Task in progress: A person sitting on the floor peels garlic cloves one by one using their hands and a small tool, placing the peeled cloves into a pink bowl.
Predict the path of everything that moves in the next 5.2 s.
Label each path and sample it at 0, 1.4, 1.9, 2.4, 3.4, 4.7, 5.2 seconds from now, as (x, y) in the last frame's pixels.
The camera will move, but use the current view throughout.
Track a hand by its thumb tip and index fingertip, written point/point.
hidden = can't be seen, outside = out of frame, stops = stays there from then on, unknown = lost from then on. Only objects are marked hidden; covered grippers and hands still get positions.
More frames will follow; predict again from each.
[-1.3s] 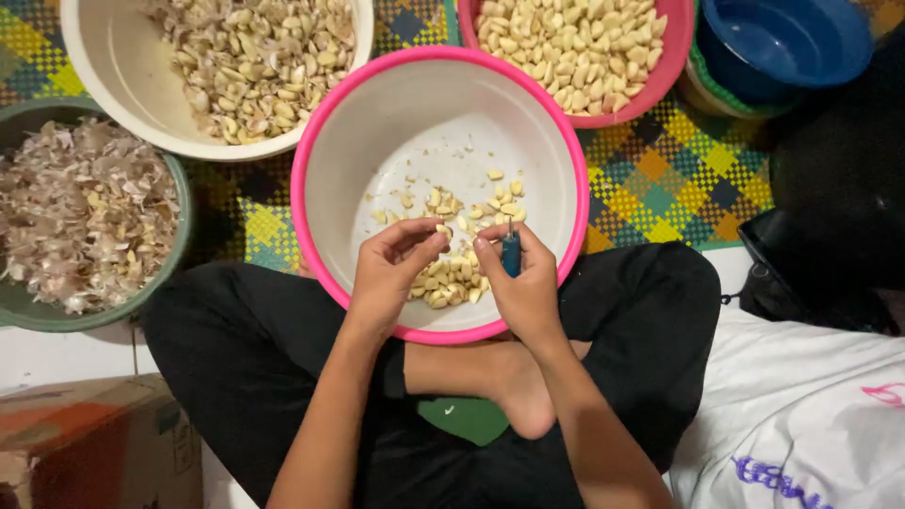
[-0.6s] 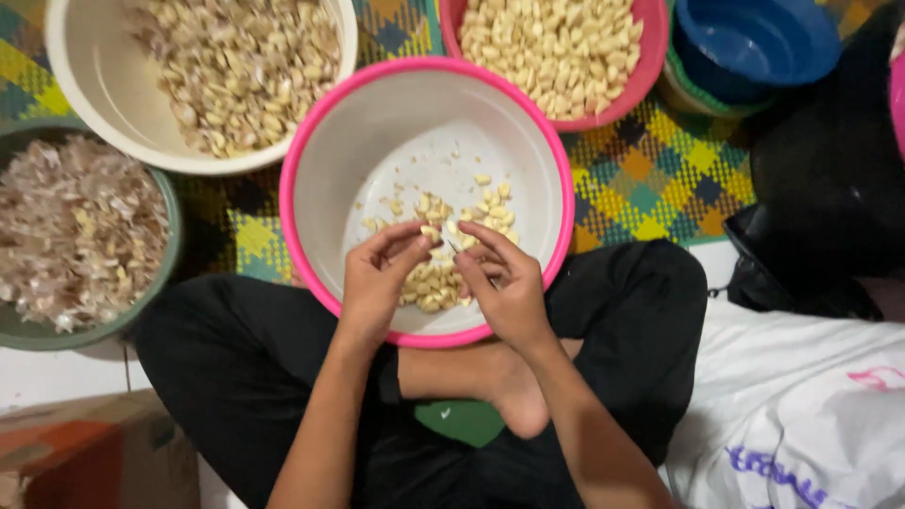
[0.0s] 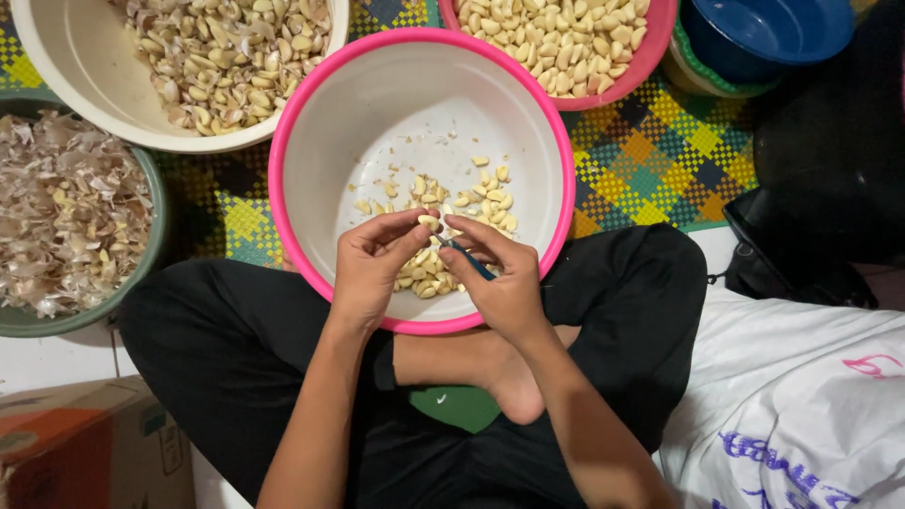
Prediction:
small blue-handled knife: (468, 259) (455, 260) (453, 262) (463, 276) (456, 277) (453, 283) (463, 280)
garlic clove: (428, 222) (431, 239) stops
left hand: (429, 231)/(423, 209) (437, 248)/(426, 230) (437, 251)/(426, 233) (436, 255)/(425, 241) (432, 248)/(425, 235) (442, 251)/(437, 234) (432, 248)/(425, 231)
right hand: (442, 253)/(449, 220) (443, 265)/(442, 238) (447, 266)/(441, 240) (437, 267)/(434, 245) (458, 253)/(449, 234) (456, 250)/(452, 248) (467, 252)/(468, 248)

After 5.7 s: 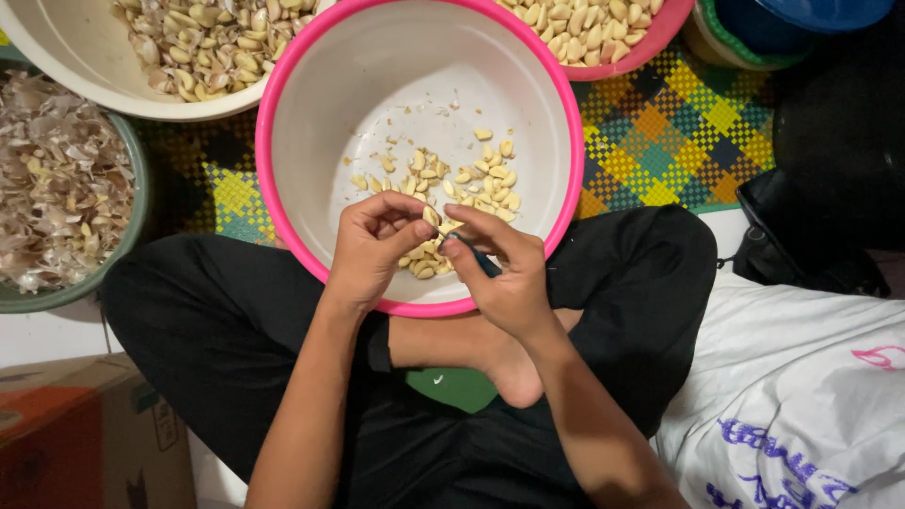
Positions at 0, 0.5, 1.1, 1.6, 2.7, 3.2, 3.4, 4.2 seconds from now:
small blue-handled knife: (472, 254) (499, 249) (452, 236) (450, 236) (445, 235) (468, 250) (471, 248) hidden
right hand: (448, 239)/(447, 206) (467, 220)/(455, 196) (462, 230)/(459, 190) (460, 227)/(457, 200) (450, 235)/(466, 208) (438, 235)/(462, 217) (441, 233)/(456, 210) (447, 220)/(440, 192)

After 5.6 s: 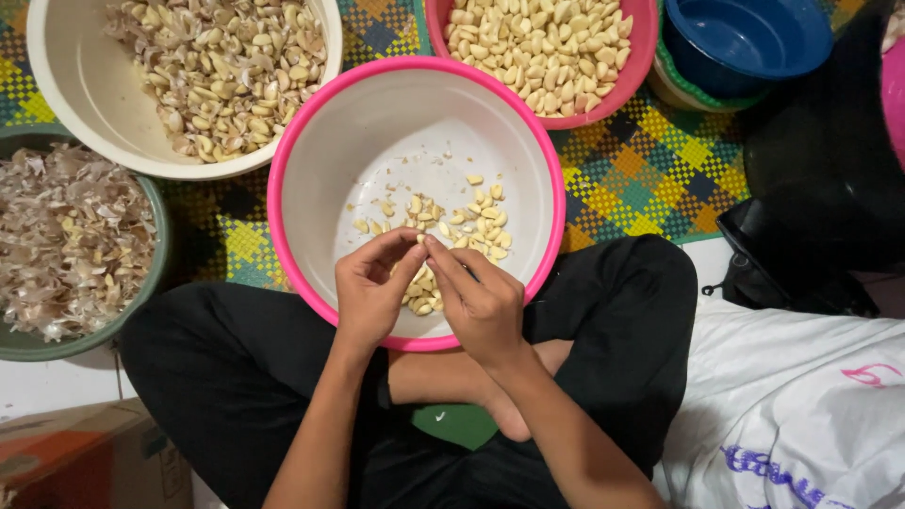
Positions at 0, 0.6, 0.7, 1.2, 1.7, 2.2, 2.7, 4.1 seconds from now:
small blue-handled knife: hidden (470, 281) (465, 278) (459, 278) (462, 272) (474, 274) (469, 274) (477, 247)
right hand: (433, 259)/(424, 240) (442, 259)/(439, 227) (440, 263)/(441, 225) (437, 260)/(431, 240) (439, 258)/(435, 231) (448, 251)/(437, 228) (444, 264)/(442, 230) (461, 234)/(445, 225)

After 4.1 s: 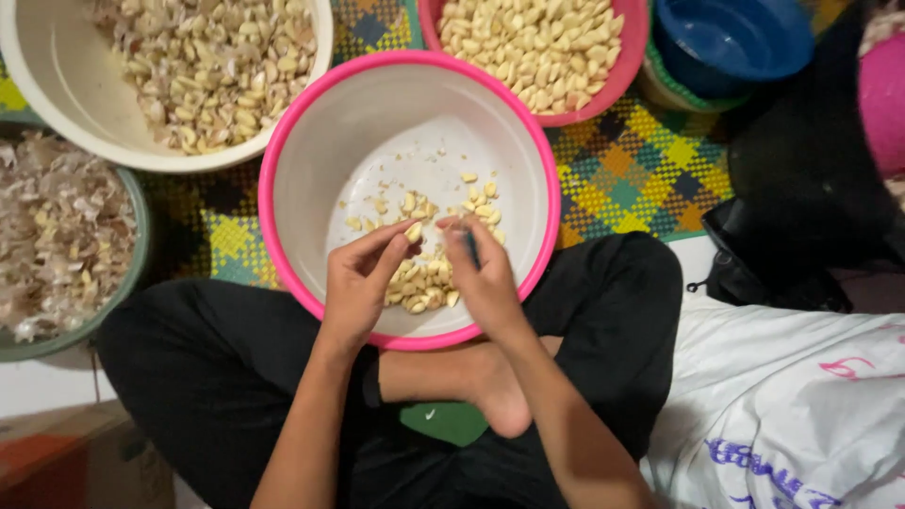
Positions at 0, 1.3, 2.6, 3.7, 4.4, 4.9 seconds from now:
small blue-handled knife: (470, 246) (540, 234) (557, 223) (593, 236) (575, 206) (592, 208)
garlic clove: (414, 230) (355, 198) (362, 195) (355, 190) (362, 192) (365, 193)
left hand: (404, 240)/(413, 220) (345, 213)/(357, 200) (352, 209)/(365, 200) (346, 206)/(360, 195) (354, 206)/(362, 188) (356, 207)/(366, 190)
right hand: (454, 234)/(437, 225) (526, 240)/(540, 189) (546, 238)/(555, 212) (597, 237)/(595, 241) (557, 217)/(575, 185) (604, 222)/(602, 205)

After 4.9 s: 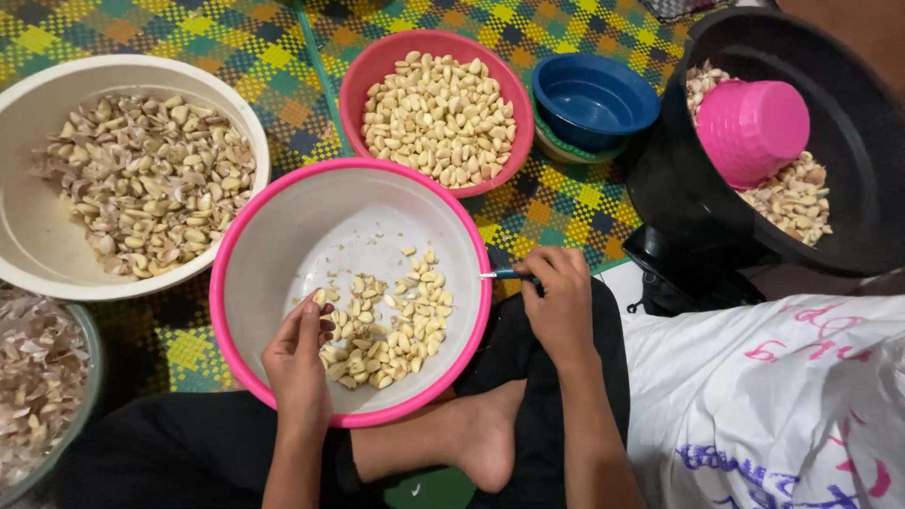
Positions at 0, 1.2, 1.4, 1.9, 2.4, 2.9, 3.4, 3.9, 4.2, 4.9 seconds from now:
small blue-handled knife: (512, 274) (546, 243) (550, 237) (573, 236) (570, 242) (566, 242) (564, 245) (559, 248) (538, 265) (521, 246)
garlic clove: (320, 297) (436, 152) hidden hidden hidden hidden hidden hidden hidden hidden
left hand: (312, 310)/(320, 294) (440, 157)/(422, 148) (442, 130)/(402, 91) (354, 333)/(351, 311) (336, 284)/(354, 260) (349, 295)/(348, 292) (349, 269)/(351, 267) (345, 242)/(346, 235) (357, 235)/(357, 217) (342, 224)/(352, 209)
right hand: (525, 284)/(518, 271) (538, 244)/(546, 230) (540, 240)/(549, 227) (567, 234)/(564, 237) (557, 239)/(559, 237) (552, 239)/(552, 239) (547, 244)/(547, 239) (540, 238)/(546, 233) (521, 242)/(522, 243) (523, 249)/(506, 241)

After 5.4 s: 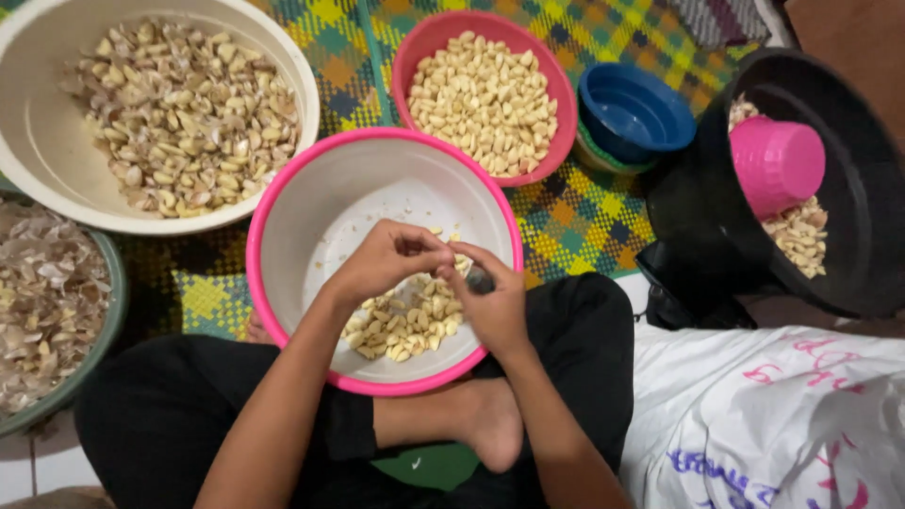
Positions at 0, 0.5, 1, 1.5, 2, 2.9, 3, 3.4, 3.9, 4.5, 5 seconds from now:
small blue-handled knife: (479, 280) (493, 237) (459, 226) (423, 276) (417, 270) (436, 199) (434, 201) (431, 206) (443, 200) (433, 198) (434, 191)
garlic clove: (455, 257) (461, 211) hidden hidden hidden hidden hidden hidden hidden hidden hidden
left hand: (445, 263)/(449, 254) (434, 222)/(446, 237) (395, 198)/(401, 193) (407, 213)/(400, 192) (409, 225)/(404, 210) (405, 202)/(407, 203) (406, 205)/(408, 206) (399, 210)/(398, 210) (390, 209)/(396, 228) (397, 207)/(401, 199) (403, 206)/(389, 174)
right hand: (439, 276)/(449, 249) (469, 215)/(466, 220) (450, 238)/(453, 220) (445, 287)/(436, 261) (434, 281)/(434, 255) (408, 209)/(414, 194) (408, 212)/(411, 184) (405, 209)/(407, 188) (419, 199)/(421, 190) (414, 201)/(409, 179) (425, 185)/(418, 178)

